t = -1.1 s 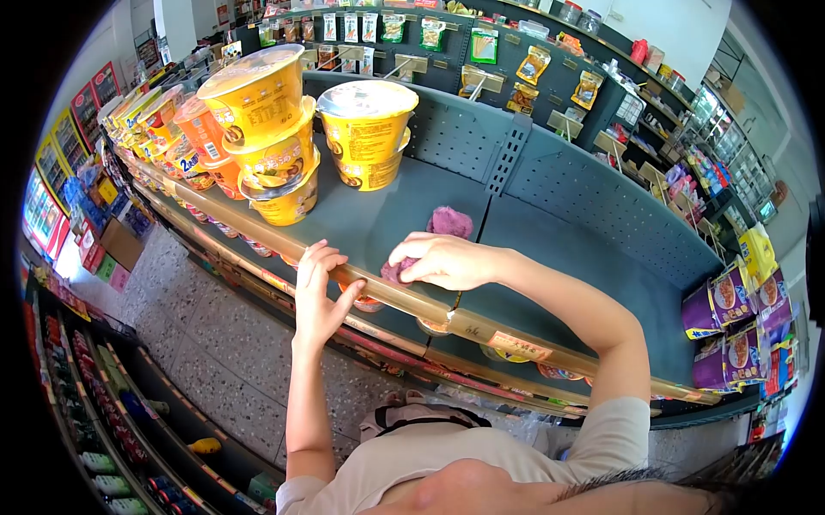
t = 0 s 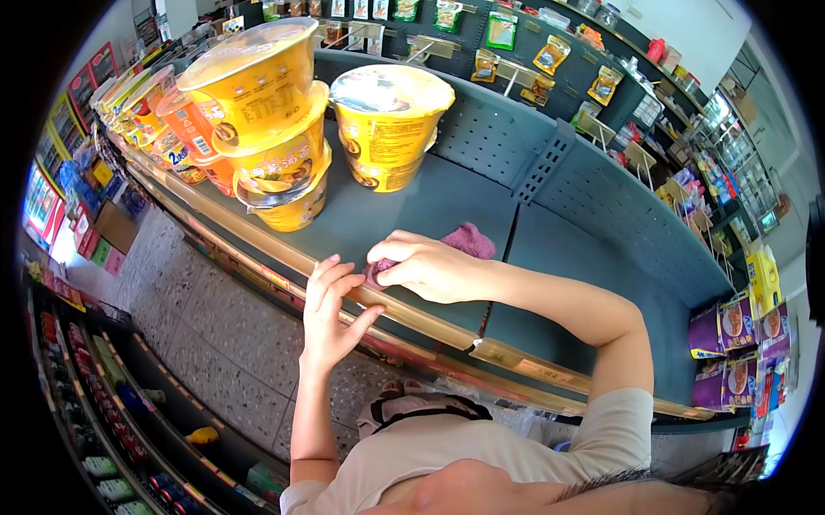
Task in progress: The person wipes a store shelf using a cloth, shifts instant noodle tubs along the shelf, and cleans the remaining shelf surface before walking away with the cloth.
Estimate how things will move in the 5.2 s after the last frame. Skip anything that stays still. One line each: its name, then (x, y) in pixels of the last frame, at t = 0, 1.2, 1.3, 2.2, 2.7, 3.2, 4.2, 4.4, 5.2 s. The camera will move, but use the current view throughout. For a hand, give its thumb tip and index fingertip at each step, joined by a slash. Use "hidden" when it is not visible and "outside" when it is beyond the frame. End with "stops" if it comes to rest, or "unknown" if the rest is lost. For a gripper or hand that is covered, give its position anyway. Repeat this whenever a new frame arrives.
purple cleaning cloth: (460, 245) (413, 190) (421, 179) (421, 172) (456, 208) (432, 224) (677, 415) (665, 472) outside
left hand: (382, 309)/(359, 279) (380, 310)/(357, 279) (381, 310)/(356, 279) (381, 308)/(358, 277) (379, 308)/(358, 278) (378, 307)/(355, 273) (563, 393)/(569, 391) (619, 434)/(626, 433) (648, 483)/(653, 483)
right hand: (393, 286)/(382, 285) (426, 200)/(410, 198) (434, 189)/(418, 186) (432, 183)/(417, 183) (394, 227)/(379, 227) (381, 285)/(371, 285) (713, 427)/(722, 405) (690, 483)/(699, 470) outside

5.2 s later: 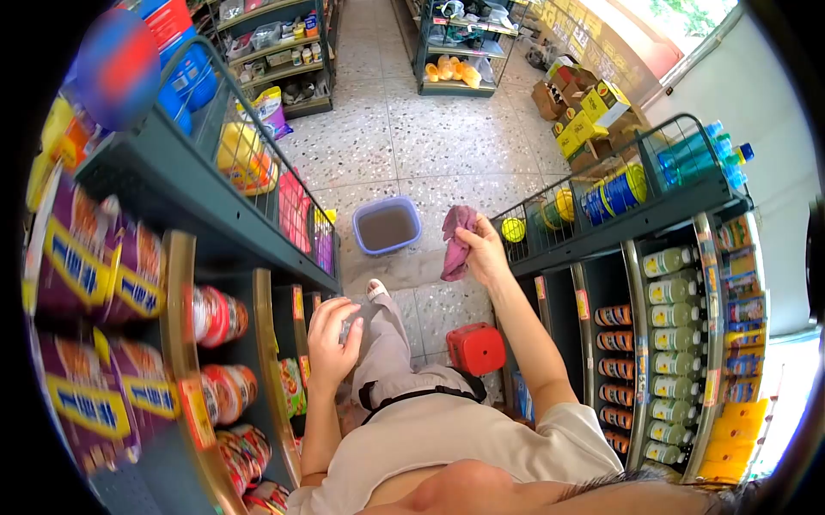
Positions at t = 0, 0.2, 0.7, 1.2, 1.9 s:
purple cleaning cloth: (456, 241) (427, 213) (384, 207) (384, 207) hidden
left hand: (355, 321)/(354, 309) (343, 240)/(342, 228) (346, 170)/(343, 164) (426, 278)/(424, 289) (442, 284)/(451, 285)
right hand: (457, 229)/(461, 213) (422, 200)/(422, 194) (398, 202)/(401, 196) (432, 198)/(429, 197) (373, 226)/(377, 227)

